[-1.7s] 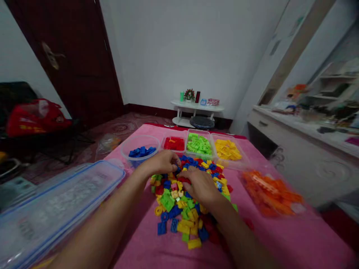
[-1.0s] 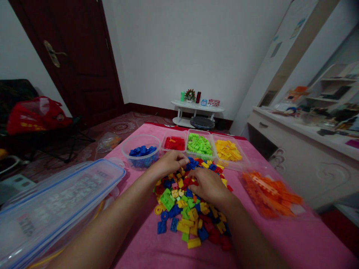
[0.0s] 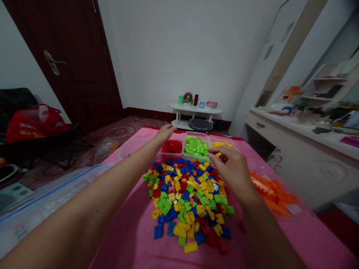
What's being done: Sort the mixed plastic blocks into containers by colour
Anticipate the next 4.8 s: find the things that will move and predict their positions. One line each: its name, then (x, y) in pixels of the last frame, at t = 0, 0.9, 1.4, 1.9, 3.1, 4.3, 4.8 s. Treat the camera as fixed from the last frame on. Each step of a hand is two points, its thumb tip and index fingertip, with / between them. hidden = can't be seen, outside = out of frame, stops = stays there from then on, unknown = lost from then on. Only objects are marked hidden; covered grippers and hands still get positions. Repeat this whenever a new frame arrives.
small orange block: (178, 144) (193, 145) (200, 160) hidden hidden hidden hidden
left hand: (176, 128)/(176, 128) (192, 143)/(193, 138) (206, 166)/(202, 160) (202, 174)/(204, 172) (203, 162)/(204, 159) (187, 148)/(187, 144) (195, 174)/(197, 169)
right hand: (211, 154)/(208, 152) (207, 156)/(204, 151) (204, 164)/(201, 161) (253, 169)/(254, 166) (209, 172)/(204, 163) (220, 161)/(220, 160) (284, 135)/(287, 127)

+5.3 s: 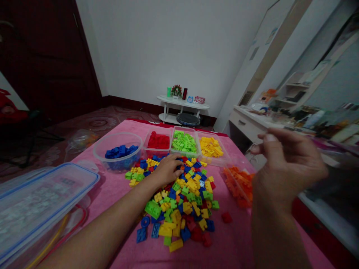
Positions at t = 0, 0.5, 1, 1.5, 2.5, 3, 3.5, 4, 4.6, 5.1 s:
right hand: (266, 135)/(270, 128) (286, 137)/(292, 130) (284, 137)/(291, 127) (272, 136)/(279, 128) (275, 135)/(281, 129) unknown

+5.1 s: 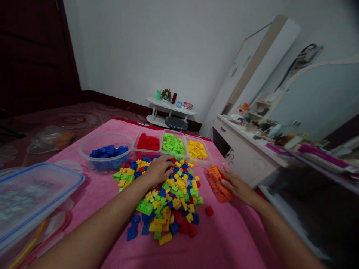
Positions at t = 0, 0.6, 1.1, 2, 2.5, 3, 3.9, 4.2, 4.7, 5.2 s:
left hand: (172, 171)/(174, 167) (171, 172)/(173, 167) (171, 172)/(174, 166) (171, 171)/(174, 167) (170, 170)/(172, 166) (170, 170)/(172, 166) (171, 173)/(174, 169) (173, 169)/(176, 170) (172, 164)/(172, 168) (160, 147)/(162, 147)
right hand: (222, 180)/(219, 171) (223, 181)/(220, 177) (222, 182)/(219, 178) (222, 183)/(219, 180) (233, 189)/(229, 184) (238, 188)/(244, 187) (272, 191)/(274, 184) (197, 200)/(194, 193) (179, 187)/(178, 187) (174, 169)/(173, 174)

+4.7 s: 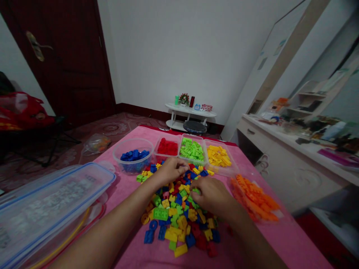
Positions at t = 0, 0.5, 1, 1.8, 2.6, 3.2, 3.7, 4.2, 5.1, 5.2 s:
small blue block: hidden (195, 187) (199, 178) hidden hidden hidden hidden hidden hidden hidden
handful of blue blocks: hidden hidden hidden hidden (185, 174) (192, 170) (186, 174) hidden hidden hidden
left hand: (188, 169)/(188, 173) (176, 151)/(178, 152) (200, 184)/(200, 174) (177, 171)/(179, 169) (181, 179)/(183, 177) (191, 169)/(189, 169) (186, 158)/(195, 169) (157, 137)/(157, 135) (191, 183)/(197, 173) (193, 182)/(198, 167)
right hand: (195, 194)/(195, 194) (189, 175)/(188, 180) (199, 167)/(198, 168) (200, 150)/(202, 154) (189, 179)/(186, 176) (196, 166)/(196, 166) (192, 160)/(187, 161) (205, 160)/(203, 161) (195, 179)/(195, 176) (194, 175)/(195, 175)

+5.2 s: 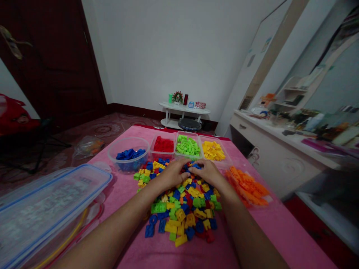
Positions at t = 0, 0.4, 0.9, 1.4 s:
handful of blue blocks: (194, 166) (191, 163) (175, 156) hidden
left hand: (190, 176)/(194, 162) (196, 170)/(195, 157) (178, 151)/(181, 148) (147, 138)/(146, 134)
right hand: (190, 169)/(192, 170) (188, 164)/(185, 165) (198, 155)/(198, 151) (225, 148)/(220, 150)

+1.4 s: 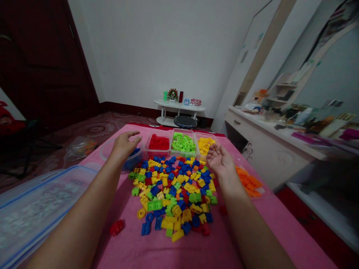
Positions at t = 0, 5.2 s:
right hand: (220, 143)/(215, 146) (288, 199)/(286, 213)

